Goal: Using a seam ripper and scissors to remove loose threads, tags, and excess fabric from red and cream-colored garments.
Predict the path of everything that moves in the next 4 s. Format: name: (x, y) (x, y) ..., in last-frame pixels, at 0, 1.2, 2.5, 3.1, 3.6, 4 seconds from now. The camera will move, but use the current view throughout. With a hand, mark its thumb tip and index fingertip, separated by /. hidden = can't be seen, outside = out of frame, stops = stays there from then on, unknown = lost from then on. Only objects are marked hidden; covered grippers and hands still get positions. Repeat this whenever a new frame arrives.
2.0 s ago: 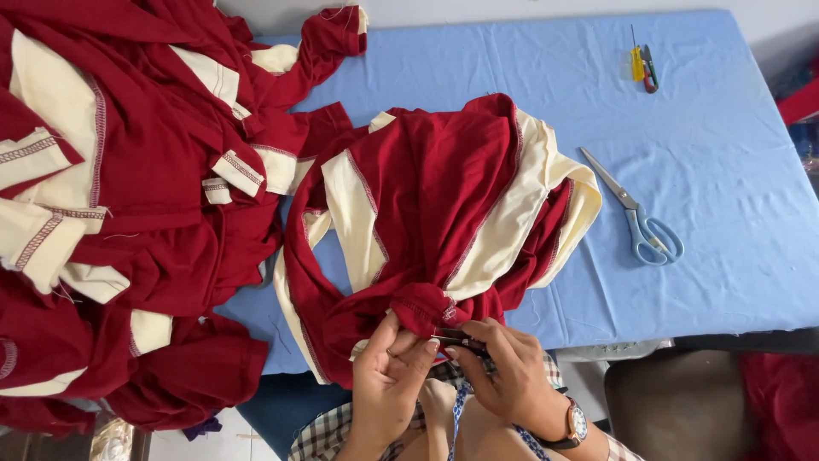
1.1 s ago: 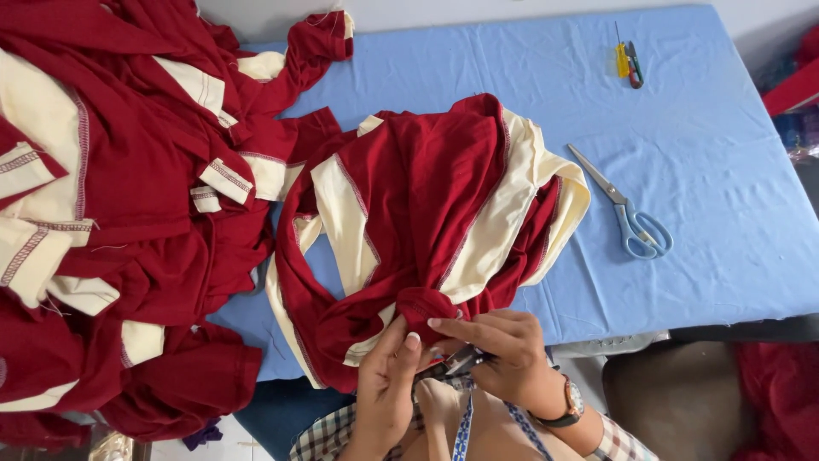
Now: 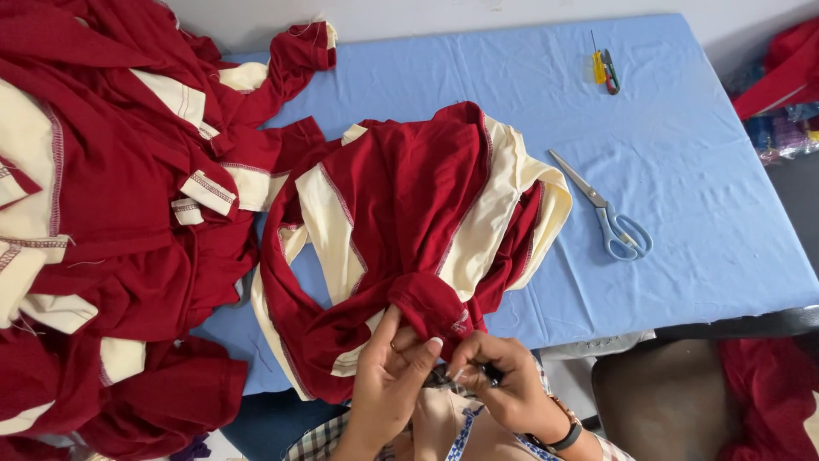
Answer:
small dark thread snips: (486, 371) (524, 352) (478, 347) (491, 347) (591, 405) (472, 348)
left hand: (436, 342)/(429, 298) (427, 318)/(454, 334) (446, 329)/(451, 328) (450, 343)/(456, 341) (398, 354)/(410, 343) (390, 351)/(378, 336)
right hand: (456, 369)/(454, 377) (499, 342)/(493, 352) (464, 358)/(474, 339) (459, 372)/(464, 326) (569, 411)/(577, 413) (433, 354)/(429, 349)

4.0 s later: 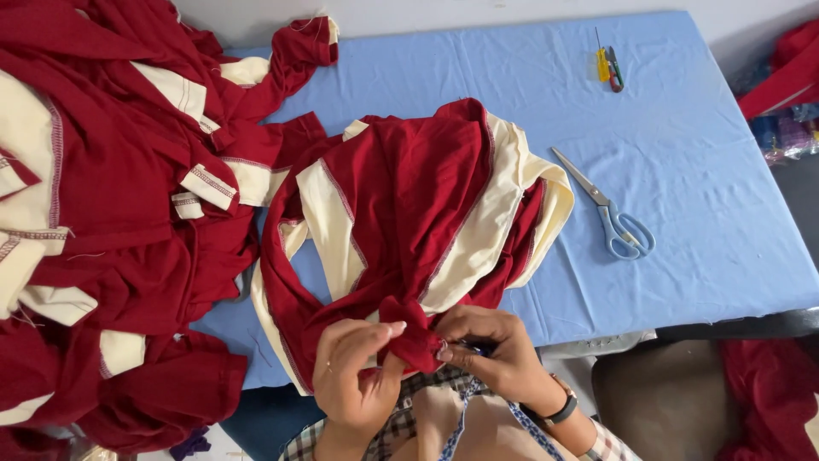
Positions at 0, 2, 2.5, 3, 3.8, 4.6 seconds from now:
red and cream shirt: (407, 238) (403, 264) (423, 273) (545, 158) (402, 211) (401, 209)
left hand: (397, 348)/(385, 332) (443, 404)/(448, 389) (383, 327)/(406, 309) (330, 14)/outside (377, 252)/(354, 245) (396, 287)/(376, 292)
right hand: (439, 351)/(436, 346) (480, 435)/(479, 345) (639, 377)/(607, 367) outside (468, 339)/(490, 292) (593, 256)/(620, 235)

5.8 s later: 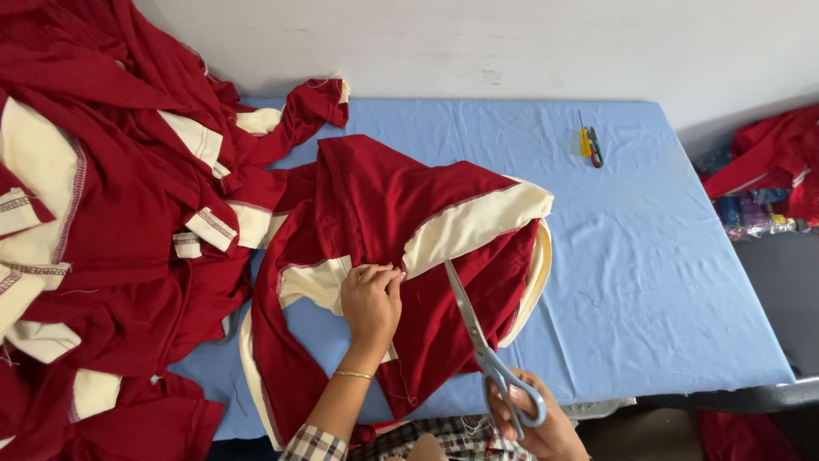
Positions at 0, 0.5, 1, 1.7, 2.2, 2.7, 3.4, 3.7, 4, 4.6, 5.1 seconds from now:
blue-handled scissors: (488, 355) (479, 349) (504, 319) (409, 267) (448, 372) (461, 442) (457, 433) (454, 431) (468, 429) (445, 338) (464, 353)
left hand: (398, 274)/(399, 272) (338, 332)/(351, 343) outside/(306, 459) (348, 411)/(361, 416) (334, 416)/(345, 426) (345, 404)/(361, 417) (355, 400)/(370, 410) (362, 395)/(375, 405) (384, 392)/(380, 385) outside (312, 409)/(326, 391)
right hand: (507, 381)/(497, 392) (496, 373)/(483, 387) (473, 371)/(485, 360) (409, 301)/(428, 291) (462, 431)/(452, 424) outside outside outside outside (430, 384)/(459, 374) (450, 406)/(466, 393)

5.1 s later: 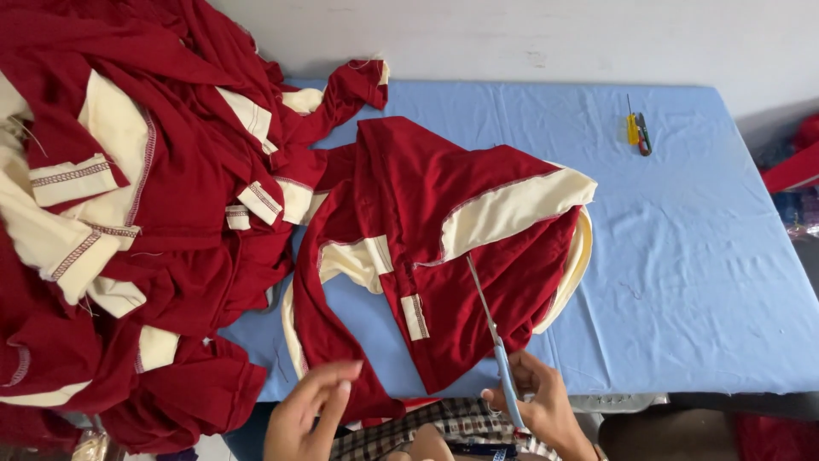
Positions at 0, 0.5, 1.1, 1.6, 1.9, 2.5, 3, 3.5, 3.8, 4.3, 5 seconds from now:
blue-handled scissors: (496, 341) (502, 346) (480, 350) (474, 351) (475, 353) (477, 355) (479, 353) (479, 361) (481, 362) (481, 359) (474, 360)
left hand: (348, 384)/(361, 368) (413, 270)/(416, 280) (426, 292)/(430, 278) (423, 286)/(432, 285) (426, 287)/(434, 286) (433, 304)/(444, 288) (432, 308)/(438, 321) (436, 306)/(450, 299) (440, 318)/(444, 286) (439, 319)/(448, 312) (435, 320)/(439, 286)
right hand: (482, 392)/(498, 380) (484, 398)/(512, 383) (470, 403)/(501, 390) (471, 395)/(493, 391) (474, 395)/(488, 393) (465, 407)/(492, 397) (478, 395)/(498, 397) (466, 412)/(500, 410) (467, 411)/(500, 408) (477, 399)/(497, 400) (458, 412)/(496, 408)

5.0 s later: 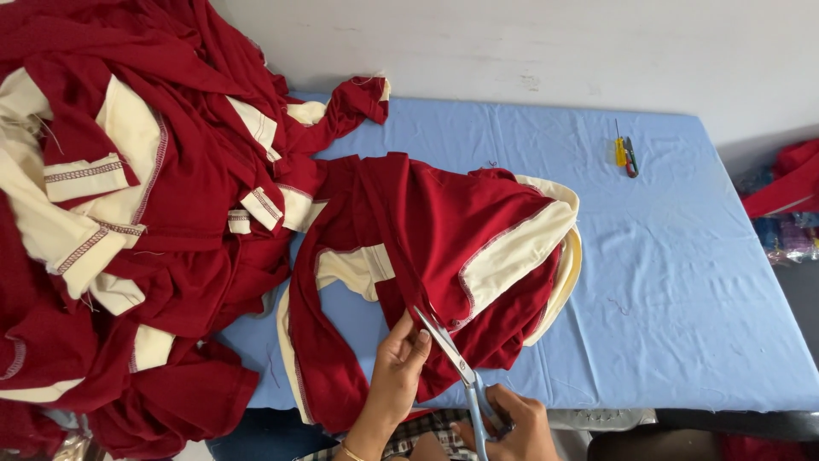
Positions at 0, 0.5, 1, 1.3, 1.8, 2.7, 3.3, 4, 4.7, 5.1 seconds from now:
left hand: (430, 331)/(434, 298) (431, 335)/(433, 300) (424, 316)/(435, 297) (420, 316)/(429, 298) (423, 319)/(432, 304) (430, 326)/(434, 300) (429, 326)/(437, 310) (430, 328)/(438, 309) (428, 321)/(439, 314) (430, 320)/(438, 334)
right hand: (450, 425)/(488, 422) (452, 428)/(487, 424) (460, 415)/(485, 410) (460, 419)/(484, 416) (461, 419)/(489, 424) (453, 424)/(488, 423) (466, 415)/(489, 419) (456, 429)/(490, 424) (470, 430)/(497, 430) (474, 427)/(496, 430)

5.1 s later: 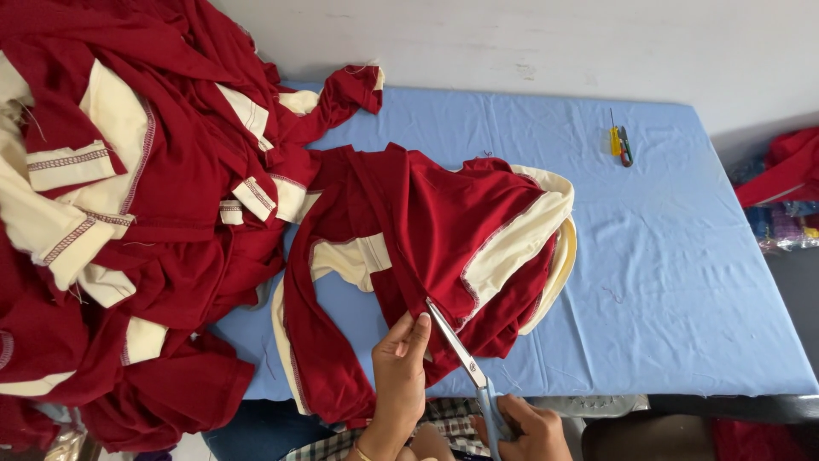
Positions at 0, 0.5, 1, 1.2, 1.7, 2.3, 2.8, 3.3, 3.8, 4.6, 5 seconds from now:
blue-handled scissors: (479, 378) (476, 376) (476, 374) (475, 375) (471, 370) (473, 372) (473, 373) (471, 365) (470, 369) (469, 367) (467, 362)
left hand: (429, 318)/(437, 332) (431, 325)/(436, 324) (429, 322)/(435, 331) (421, 313)/(432, 299) (431, 327)/(433, 295) (429, 329)/(436, 302) (430, 324)/(429, 310) (430, 330)/(436, 300) (428, 326)/(436, 326) (420, 319)/(415, 343) (429, 333)/(428, 296)
right hand: (473, 423)/(495, 426) (463, 428)/(504, 429) (469, 418)/(493, 421) (463, 425)/(499, 427) (457, 421)/(496, 420) (469, 415)/(492, 420) (457, 423)/(495, 420) (463, 408)/(489, 408) (456, 420)/(493, 415) (457, 417)/(489, 411) (453, 411)/(478, 400)

